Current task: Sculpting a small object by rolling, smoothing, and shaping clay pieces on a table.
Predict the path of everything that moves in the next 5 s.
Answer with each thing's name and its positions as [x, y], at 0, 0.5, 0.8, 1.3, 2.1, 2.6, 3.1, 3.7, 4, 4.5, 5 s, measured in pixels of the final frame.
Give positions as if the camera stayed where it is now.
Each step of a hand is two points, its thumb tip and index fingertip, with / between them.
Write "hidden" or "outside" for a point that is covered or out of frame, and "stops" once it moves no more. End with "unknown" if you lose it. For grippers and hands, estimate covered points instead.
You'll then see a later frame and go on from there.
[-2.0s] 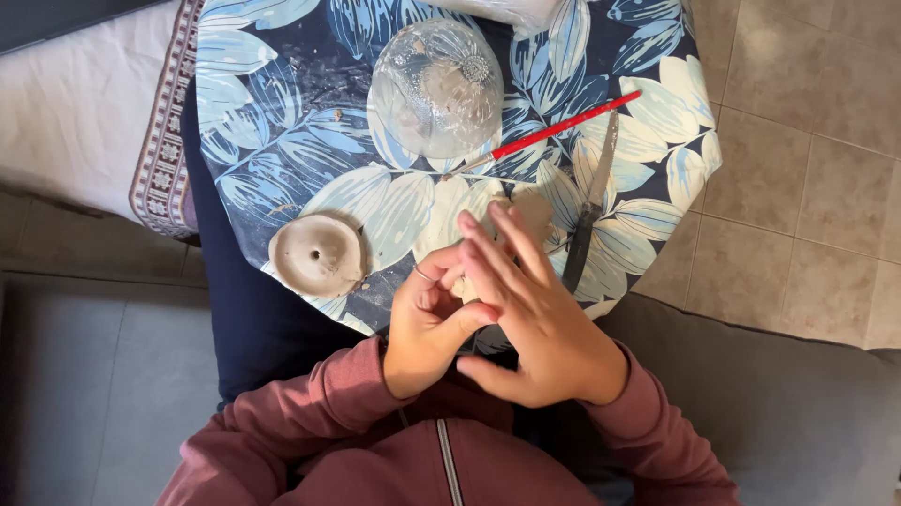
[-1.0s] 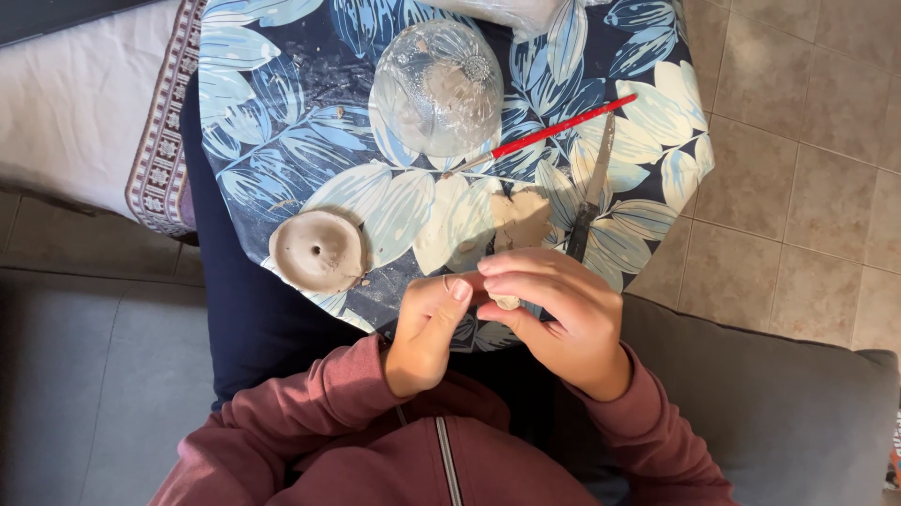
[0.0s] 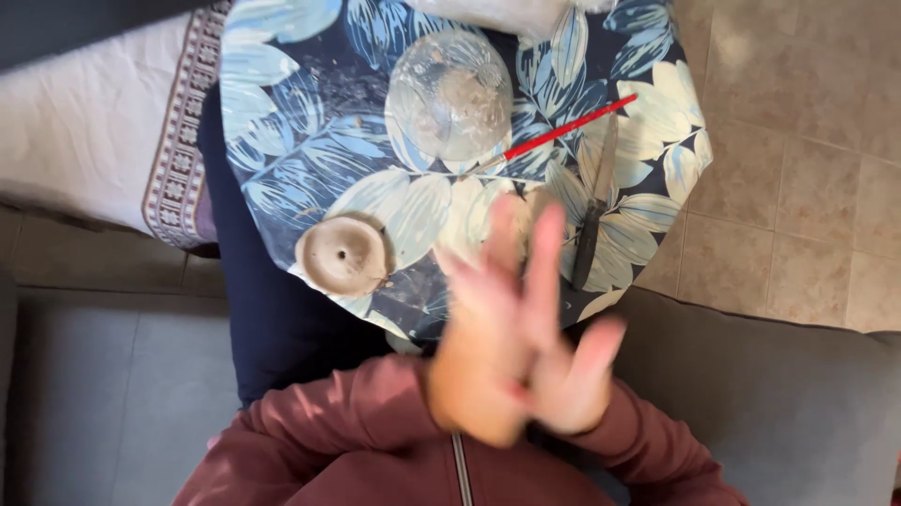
left hand: [617, 332]/[532, 226] [508, 373]/[536, 248] [411, 382]/[399, 223] [393, 366]/[504, 237] [432, 413]/[520, 275] [362, 408]/[407, 271] [390, 323]/[442, 197] [463, 361]/[520, 268] [338, 352]/[421, 191] [510, 397]/[556, 255] [385, 381]/[463, 204]
right hand: [579, 295]/[522, 234] [638, 461]/[728, 323] [482, 502]/[500, 400] [434, 476]/[451, 432] [599, 458]/[635, 378] [479, 475]/[487, 423] [476, 473]/[493, 427] [613, 452]/[726, 420] [503, 398]/[506, 369] [625, 395]/[704, 272] [555, 476]/[619, 342]

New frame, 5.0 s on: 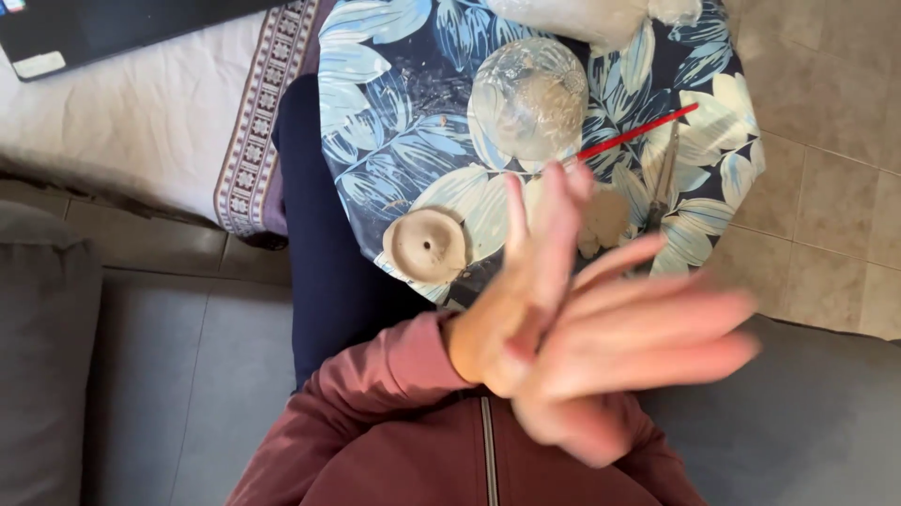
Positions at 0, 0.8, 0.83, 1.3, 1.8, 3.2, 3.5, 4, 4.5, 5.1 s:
small clay piece: hidden [498, 329] [496, 329] hidden hidden [565, 269] [563, 266] [556, 269] [558, 261] [513, 312]
left hand: [495, 347]/[567, 188] [547, 370]/[577, 239] [555, 368]/[579, 242] [506, 344]/[540, 194] [592, 365]/[575, 221] [546, 284]/[566, 244] [548, 276]/[570, 242] [544, 270]/[557, 245] [546, 271]/[558, 241] [450, 283]/[497, 183]
right hand: [627, 442]/[693, 321] [650, 337]/[672, 213] [655, 336]/[676, 209] [703, 311]/[726, 159] [686, 325]/[728, 201] [522, 282]/[569, 247] [529, 269]/[560, 236] [523, 272]/[553, 230] [536, 262]/[559, 228] [589, 371]/[552, 214]

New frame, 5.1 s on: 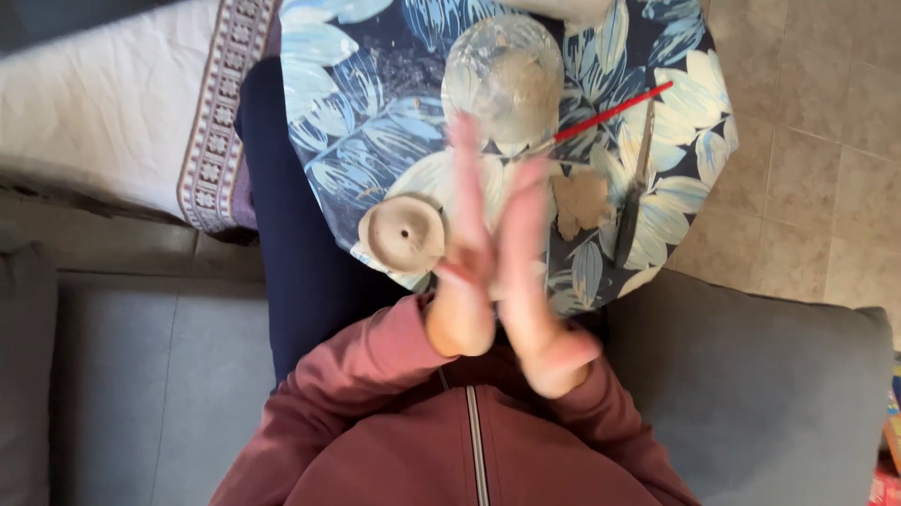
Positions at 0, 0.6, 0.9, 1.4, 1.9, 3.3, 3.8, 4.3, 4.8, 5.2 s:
small clay piece: [496, 287] hidden hidden hidden hidden [478, 255] [487, 244] [490, 250] [489, 249] [493, 238]
left hand: [430, 262]/[474, 156] [280, 356]/[481, 269] [417, 416]/[374, 275] [369, 359]/[427, 246] [469, 328]/[490, 186] [275, 239]/[379, 197] [503, 277]/[490, 202] [477, 271]/[503, 223] [475, 275]/[500, 226] [480, 271]/[489, 214]
right hand: [574, 342]/[531, 182] [495, 436]/[411, 335] [486, 390]/[445, 337] [446, 392]/[398, 243] [635, 283]/[577, 112] [479, 234]/[502, 179] [505, 274]/[487, 238] [499, 294]/[490, 246] [489, 319]/[487, 253] [602, 143]/[591, 128]

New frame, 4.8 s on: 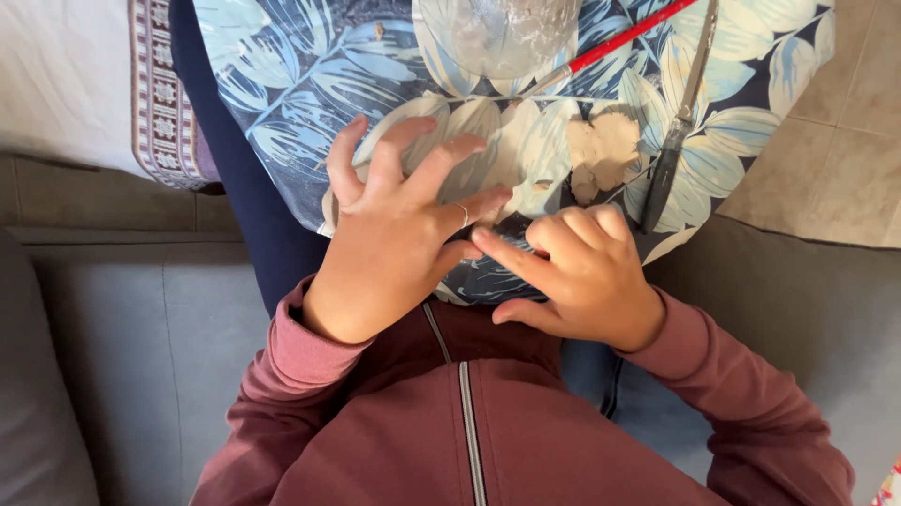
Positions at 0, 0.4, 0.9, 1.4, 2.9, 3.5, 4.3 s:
small clay piece: [486, 221] [487, 209] [484, 216] [514, 231] [545, 223] stops
red paintbrush: [617, 41] [617, 41] [660, 95] [668, 71] [500, 242] [727, 290] [585, 255]
flat rough clay lump: [602, 153] [602, 153] [602, 153] [642, 79] [657, 35] [657, 35] hidden
left hand: [469, 250]/[500, 190] [475, 247]/[485, 177] [484, 227]/[493, 191] [518, 263]/[508, 248] [395, 276]/[389, 262] [509, 307]/[513, 284] [515, 286]/[549, 204]
right hand: [485, 304]/[485, 222] [651, 63]/[637, 42] [670, 128]/[679, 61] [647, 73]/[655, 46] [555, 224]/[556, 189] [661, 318]/[634, 303] [616, 273]/[587, 234]

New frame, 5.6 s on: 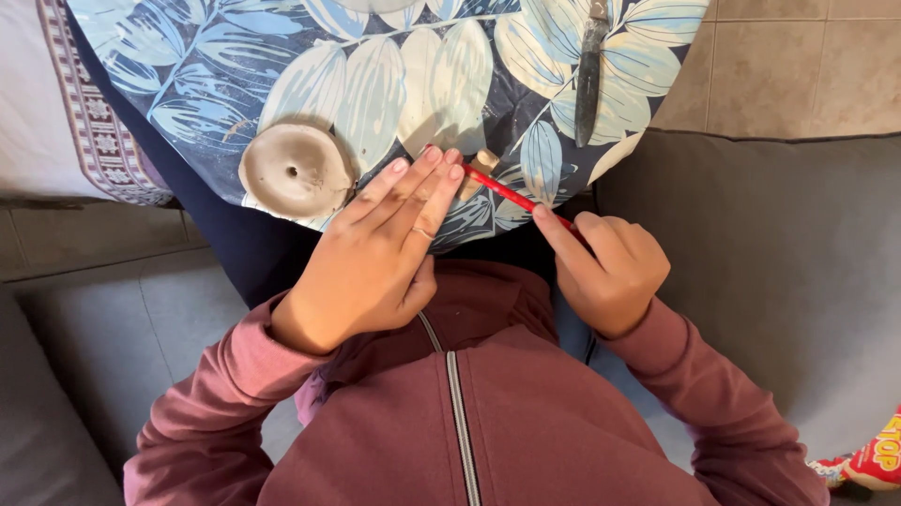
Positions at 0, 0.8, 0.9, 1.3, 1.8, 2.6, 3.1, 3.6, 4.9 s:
red paintbrush: [524, 202] [519, 216] [516, 221] [512, 229] [519, 214] [543, 185] [548, 173] [551, 182] [535, 197]
left hand: [430, 255]/[454, 164] [431, 250]/[456, 157] [426, 254]/[451, 162] [418, 271]/[438, 185] [432, 241]/[458, 152] [455, 224]/[481, 124] [473, 197]/[493, 107] [478, 196]/[495, 110] [437, 226]/[466, 139]
right hand: [555, 216]/[544, 205] [546, 235]/[538, 222] [537, 235]/[536, 228] [531, 242]/[530, 242] [560, 234]/[542, 205] [574, 198]/[575, 175] [576, 185]/[578, 172] [587, 196]/[575, 181] [562, 219]/[551, 204]

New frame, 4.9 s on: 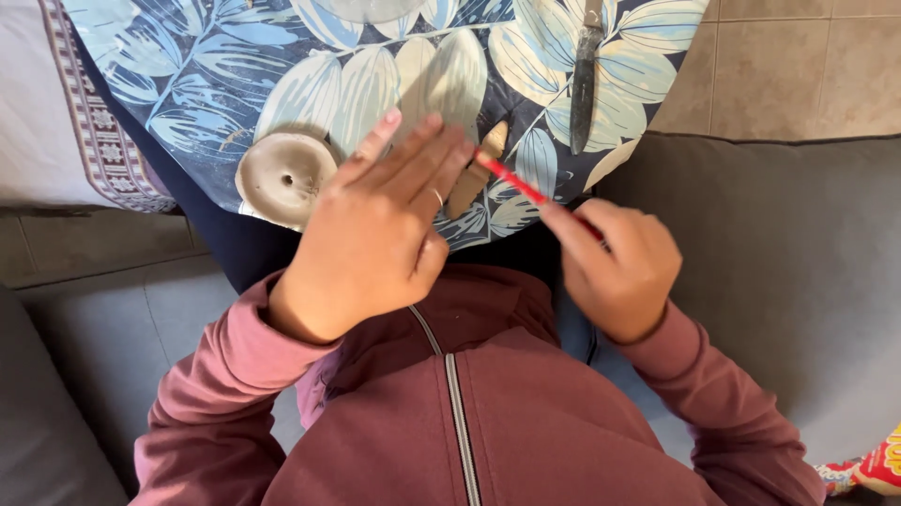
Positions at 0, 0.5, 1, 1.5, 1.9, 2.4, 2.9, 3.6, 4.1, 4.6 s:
small clay piece: [477, 170] [477, 170] [477, 170] [477, 170] [477, 170] [479, 147] [474, 153] [486, 158] [482, 133] hidden
red paintbrush: [535, 195] [530, 189] [526, 206] [501, 219] [537, 213] [542, 216] [567, 177] [558, 181] [562, 209] [591, 135]
left hand: [436, 225]/[464, 137] [435, 219]/[462, 135] [458, 220]/[483, 123] [426, 243]/[453, 152] [460, 212]/[480, 138] [477, 198]/[493, 172] [471, 190]/[478, 185] [465, 205]/[483, 177] [486, 186]/[497, 172] [522, 200]/[506, 124]
right hand: [564, 217]/[552, 202] [553, 229]/[533, 199] [562, 242]/[537, 205] [542, 266]/[507, 228] [559, 230]/[546, 203] [561, 230]/[558, 210] [617, 206]/[604, 195] [607, 204]/[594, 199] [593, 216]/[577, 209] [635, 180]/[627, 166]

